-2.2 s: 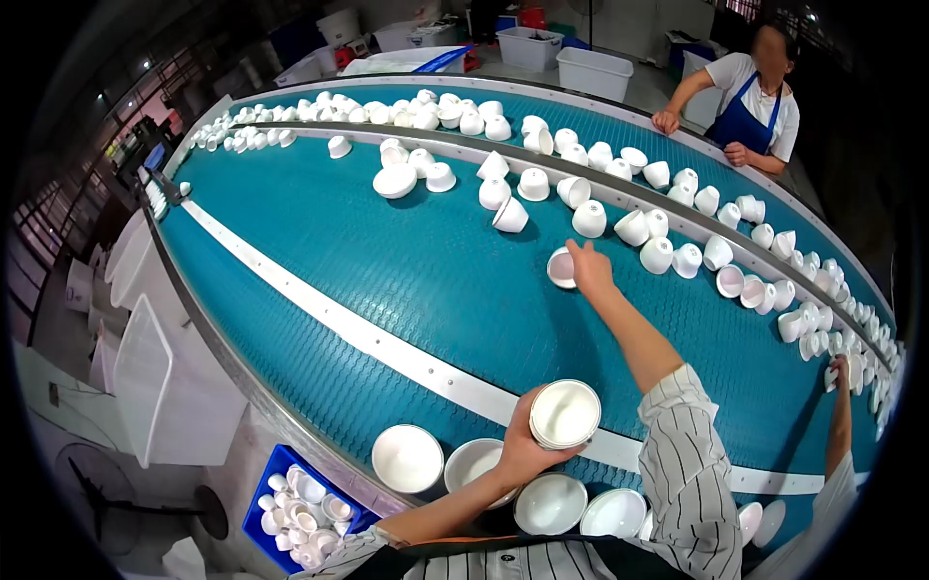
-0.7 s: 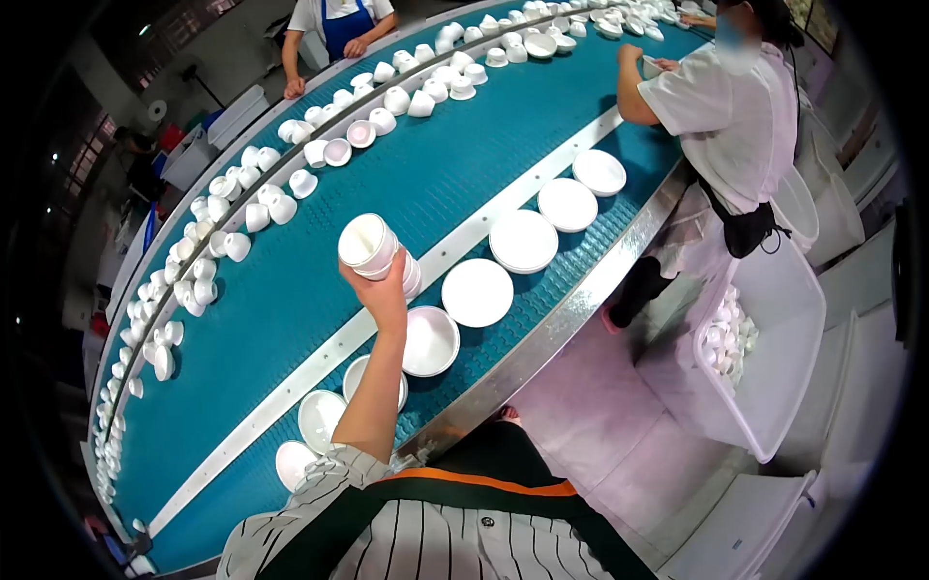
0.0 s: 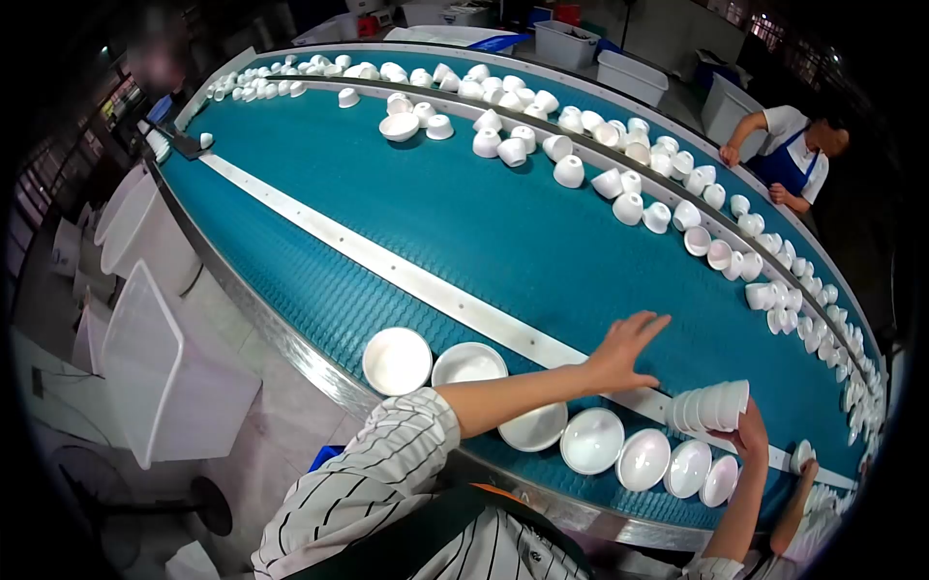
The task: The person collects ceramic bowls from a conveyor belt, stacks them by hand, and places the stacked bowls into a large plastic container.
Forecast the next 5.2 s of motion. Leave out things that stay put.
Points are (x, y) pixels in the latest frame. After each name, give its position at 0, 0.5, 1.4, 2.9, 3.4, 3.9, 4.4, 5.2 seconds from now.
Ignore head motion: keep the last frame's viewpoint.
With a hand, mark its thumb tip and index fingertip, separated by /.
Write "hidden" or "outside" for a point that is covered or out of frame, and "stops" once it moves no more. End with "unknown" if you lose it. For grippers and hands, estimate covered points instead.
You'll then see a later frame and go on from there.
stack of small white bowls: (710, 407) (708, 400) (776, 451) (807, 486) (802, 510) (823, 504) hidden hidden
small white bowl: (737, 405) (739, 400) (812, 434) hidden hidden hidden hidden hidden
wide shallow white bowl: (399, 126) (394, 122) (240, 246) hidden hidden hidden hidden hidden
small white bowl: hidden hidden hidden (874, 359) (819, 324) (864, 420) hidden hidden
left hand: (649, 382)/(664, 314) (404, 140)/(405, 131) (231, 278)/(234, 278) (791, 524)/(813, 453) (789, 536)/(812, 478) (813, 531)/(828, 481) unknown
right hand: (728, 403)/(728, 389) (707, 367)/(704, 366) (813, 436)/(803, 435) (832, 481)/(800, 484) (811, 327)/(826, 307) (874, 414)/(860, 406) unknown

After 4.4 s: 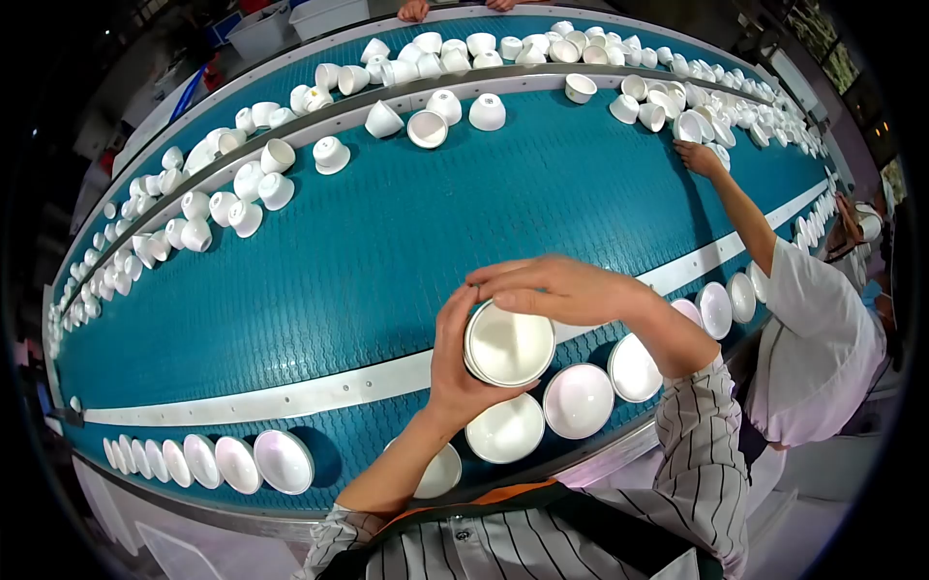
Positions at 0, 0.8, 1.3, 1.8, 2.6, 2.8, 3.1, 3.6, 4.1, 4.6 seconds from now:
stack of small white bowls: (508, 345) (580, 300) (626, 274) (681, 260) (736, 222) (749, 211) (761, 201) (760, 212) (781, 189) (791, 179)
small white bowl: (509, 341) (612, 274) hidden hidden hidden hidden hidden hidden hidden hidden
small white bowl: (427, 129) (579, 185) (619, 276) (675, 267) (733, 218) hidden hidden hidden hidden hidden
small white bowl: hidden (652, 113) (652, 113) (645, 117) (754, 163) (761, 202) (770, 195) (762, 208) (785, 185) (792, 176)
wide shallow white bowl: hidden (655, 105) (655, 105) (655, 105) (655, 105) (655, 105) (655, 105) (657, 105) (741, 145) (795, 229)
left hand: (531, 378)/(468, 290) (601, 329)/(558, 268) (653, 310)/(599, 242) (686, 270)/(667, 218) (746, 247)/(724, 197) (753, 243)/(724, 196) (773, 228)/(750, 179) (770, 231)/(748, 191) (787, 209)/(775, 171) (796, 199)/(786, 163)
right hand: (501, 302)/(476, 287) (578, 161)/(557, 166) (641, 146)/(611, 144) (635, 114)/(630, 104) (752, 162)/(738, 163) (767, 193)/(748, 184) (769, 187)/(750, 192) (660, 112)/(655, 119) (741, 156)/(731, 157) (795, 229)/(786, 228)

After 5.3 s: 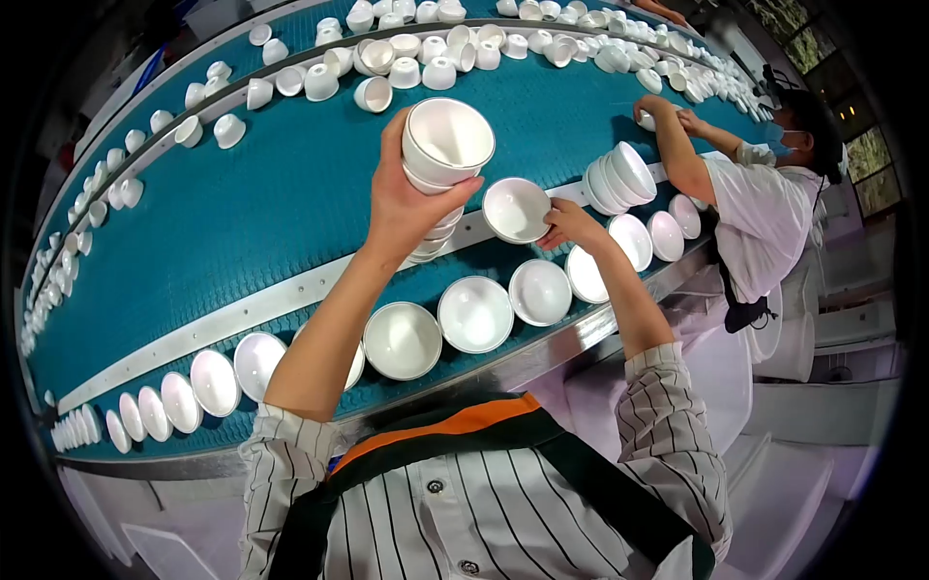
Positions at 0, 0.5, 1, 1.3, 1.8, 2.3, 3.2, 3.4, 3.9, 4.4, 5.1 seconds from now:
stack of small white bowls: (441, 167) (524, 135) (582, 138) (606, 117) (623, 116) (630, 150) (715, 102) (711, 104) (700, 113) (741, 116) (799, 217)
small white bowl: (449, 139) (542, 106) (598, 108) (632, 91) hidden hidden hidden hidden hidden hidden hidden
wide shallow white bowl: (517, 210) (565, 228) (565, 228) (565, 228) (565, 228) (565, 228) (565, 228) (565, 228) (565, 228) hidden hidden
small white bowl: hidden (496, 20) (489, 32) (587, 19) (684, 76) (672, 110) hidden hidden hidden hidden hidden
small white bowl: hidden hidden hidden hidden (602, 18) (565, 44) (724, 90) (719, 93) (720, 96) (763, 110) (826, 225)
left hand: (481, 185)/(422, 108) (549, 173)/(497, 98) (601, 177)/(560, 99) (626, 154)/(586, 85) (648, 150)/(609, 102) (644, 181)/(627, 131) (720, 132)/(693, 85) (701, 147)/(676, 93) (694, 157)/(668, 122) (714, 140)/(705, 107) (777, 211)/(775, 197)
right hand: (547, 217)/(537, 211) (555, 139)/(559, 124) (467, 51)/(457, 45) (552, 34)/(541, 40) (612, 28)/(594, 29) (571, 36)/(569, 34) (726, 86)/(706, 82) (729, 86)/(710, 85) (719, 114)/(711, 107) (757, 115)/(743, 97) (811, 220)/(804, 216)

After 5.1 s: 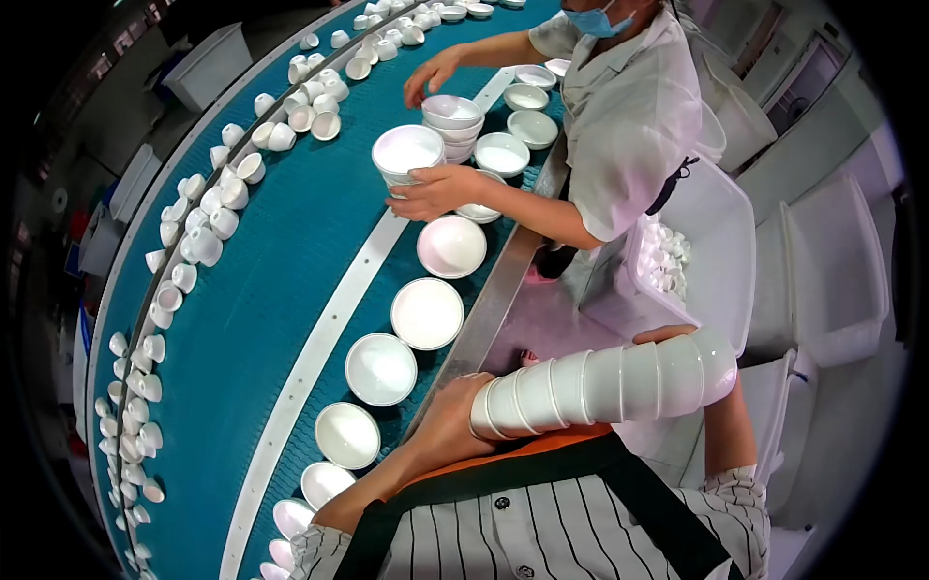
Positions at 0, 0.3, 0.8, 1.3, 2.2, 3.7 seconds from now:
stack of small white bowls: (602, 386) (698, 336) (779, 276) (734, 275) hidden hidden
small white bowl: (711, 365) (780, 329) (813, 293) (748, 287) hidden hidden
left hand: (501, 439)/(504, 387) (602, 370)/(610, 314) (740, 259)/(746, 239) (721, 275)/(710, 256) (727, 310)/(711, 283) outside
right hand: (656, 359)/(638, 345) (740, 321)/(724, 310) (798, 277)/(787, 272) (752, 287)/(740, 283) (701, 254)/(690, 244) outside

